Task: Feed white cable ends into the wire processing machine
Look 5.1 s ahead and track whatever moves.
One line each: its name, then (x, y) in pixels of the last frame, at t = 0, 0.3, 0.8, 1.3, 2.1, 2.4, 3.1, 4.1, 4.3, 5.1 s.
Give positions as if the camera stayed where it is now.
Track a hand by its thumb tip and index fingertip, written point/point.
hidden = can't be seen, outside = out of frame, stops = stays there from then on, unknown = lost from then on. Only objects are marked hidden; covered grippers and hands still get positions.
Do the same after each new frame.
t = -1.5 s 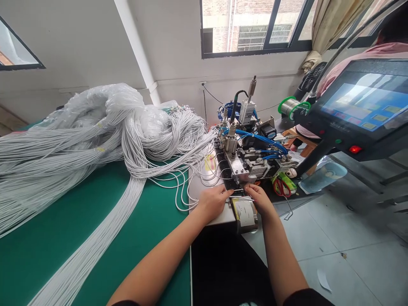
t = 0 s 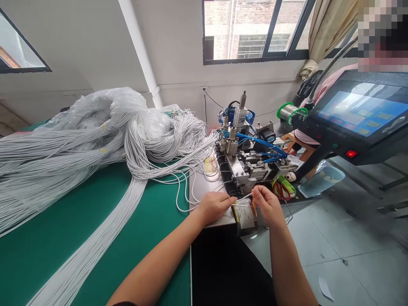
white cable: (242, 198) (241, 199) (239, 192) (237, 192) (236, 192) (234, 192) (224, 183) hidden hidden hidden
left hand: (229, 203)/(235, 199) (230, 204)/(235, 201) (223, 199)/(233, 194) (222, 200)/(231, 193) (222, 198)/(230, 193) (221, 196)/(229, 193) (229, 197)/(232, 192) (222, 195)/(230, 191) (223, 196)/(230, 191) (223, 199)/(231, 194)
right hand: (254, 190)/(253, 195) (249, 188)/(249, 194) (246, 189)/(246, 193) (245, 189)/(246, 195) (244, 190)/(247, 195) (246, 190)/(247, 196) (253, 190)/(252, 191) (246, 190)/(246, 191) (245, 189)/(246, 192) (244, 190)/(248, 196)

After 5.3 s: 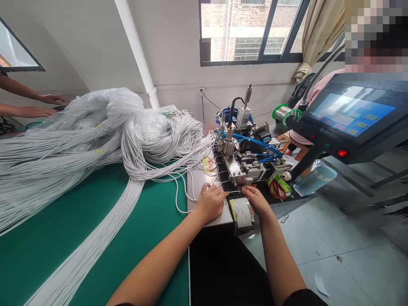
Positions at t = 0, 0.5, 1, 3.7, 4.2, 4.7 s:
bunch of white cables with connectors: (194, 154) (194, 154) (194, 154) (190, 137) (152, 105) (166, 145)
white cable: (234, 192) (224, 182) stops
left hand: (221, 199)/(228, 194) (216, 194)/(220, 186) (213, 189)/(219, 181) (196, 134)/(196, 133) (156, 97)/(146, 89) (173, 140)/(169, 136)
right hand: (241, 190)/(245, 196) (242, 193)/(242, 200) (224, 205)/(223, 209) unknown

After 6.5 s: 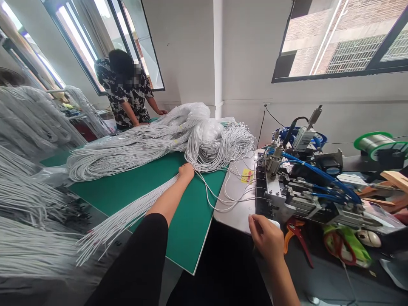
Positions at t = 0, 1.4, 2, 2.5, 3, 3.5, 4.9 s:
bunch of white cables with stripped ends: hidden hidden (227, 229) (236, 215) (236, 217) (240, 218) (247, 222)
white cable: hidden hidden hidden hidden (258, 212) (262, 204) (253, 197)
right hand: (251, 219)/(251, 221) (242, 223)/(241, 229) (216, 217)/(220, 220) (248, 233)/(244, 238) (271, 232)/(270, 238) (281, 218)/(278, 221) (277, 214)/(278, 220)

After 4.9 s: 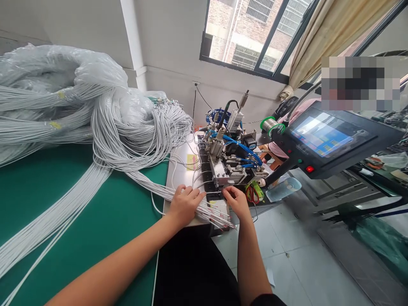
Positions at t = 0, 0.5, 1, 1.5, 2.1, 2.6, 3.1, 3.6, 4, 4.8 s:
white cable: hidden hidden hidden hidden (228, 205) (222, 197) (223, 198) (224, 196) (224, 196) hidden
left hand: (196, 200)/(205, 194) (194, 200)/(205, 194) (195, 201)/(204, 192) (195, 199)/(205, 194) (198, 203)/(207, 201) (195, 203)/(205, 195) (195, 203)/(203, 196) (195, 203)/(204, 196) (195, 202)/(204, 194) (205, 206)/(202, 205)
right hand: (223, 191)/(224, 195) (223, 192)/(225, 197) (231, 194)/(229, 200) (231, 209)/(231, 212) (229, 190)/(227, 195) (223, 191)/(225, 197) (223, 192)/(225, 198) (233, 219)/(231, 223) (229, 217)/(228, 223) (231, 199)/(230, 204)

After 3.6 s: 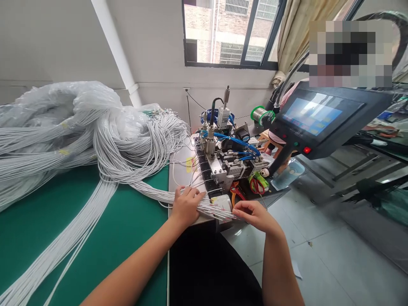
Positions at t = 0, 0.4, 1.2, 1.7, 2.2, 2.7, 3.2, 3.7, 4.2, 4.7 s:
white cable: hidden hidden (219, 197) (219, 194) (218, 193) (215, 191) (214, 190) (214, 190) (207, 181) hidden
left hand: (198, 202)/(206, 194) (198, 201)/(206, 192) (206, 203)/(204, 202) (208, 207)/(205, 200) (202, 201)/(206, 200) (197, 201)/(206, 193) stops
right hand: (235, 211)/(235, 216) (231, 210)/(232, 216) (231, 192)/(231, 198) (231, 190)/(231, 194) (231, 186)/(230, 192) (226, 185)/(226, 190) (224, 187)/(227, 192) (225, 187)/(228, 194) (229, 201)/(229, 204) (224, 195)/(224, 199)

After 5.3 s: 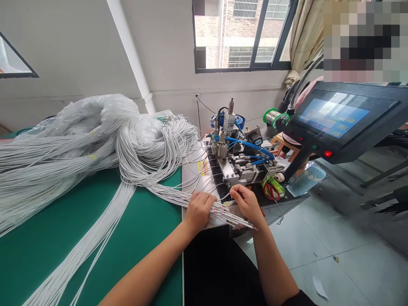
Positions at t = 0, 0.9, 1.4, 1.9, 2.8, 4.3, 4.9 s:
white cable: (224, 197) (227, 195) (226, 194) (219, 185) hidden hidden hidden
left hand: (212, 202)/(217, 201) (206, 203)/(218, 198) (205, 204)/(218, 196) (206, 204)/(216, 192) (209, 201)/(216, 194) stops
right hand: (232, 191)/(232, 196) (237, 191)/(237, 196) (235, 191)/(238, 197) (242, 192)/(242, 198) (227, 198)/(226, 199) (236, 191)/(237, 196) (235, 192)/(239, 197)

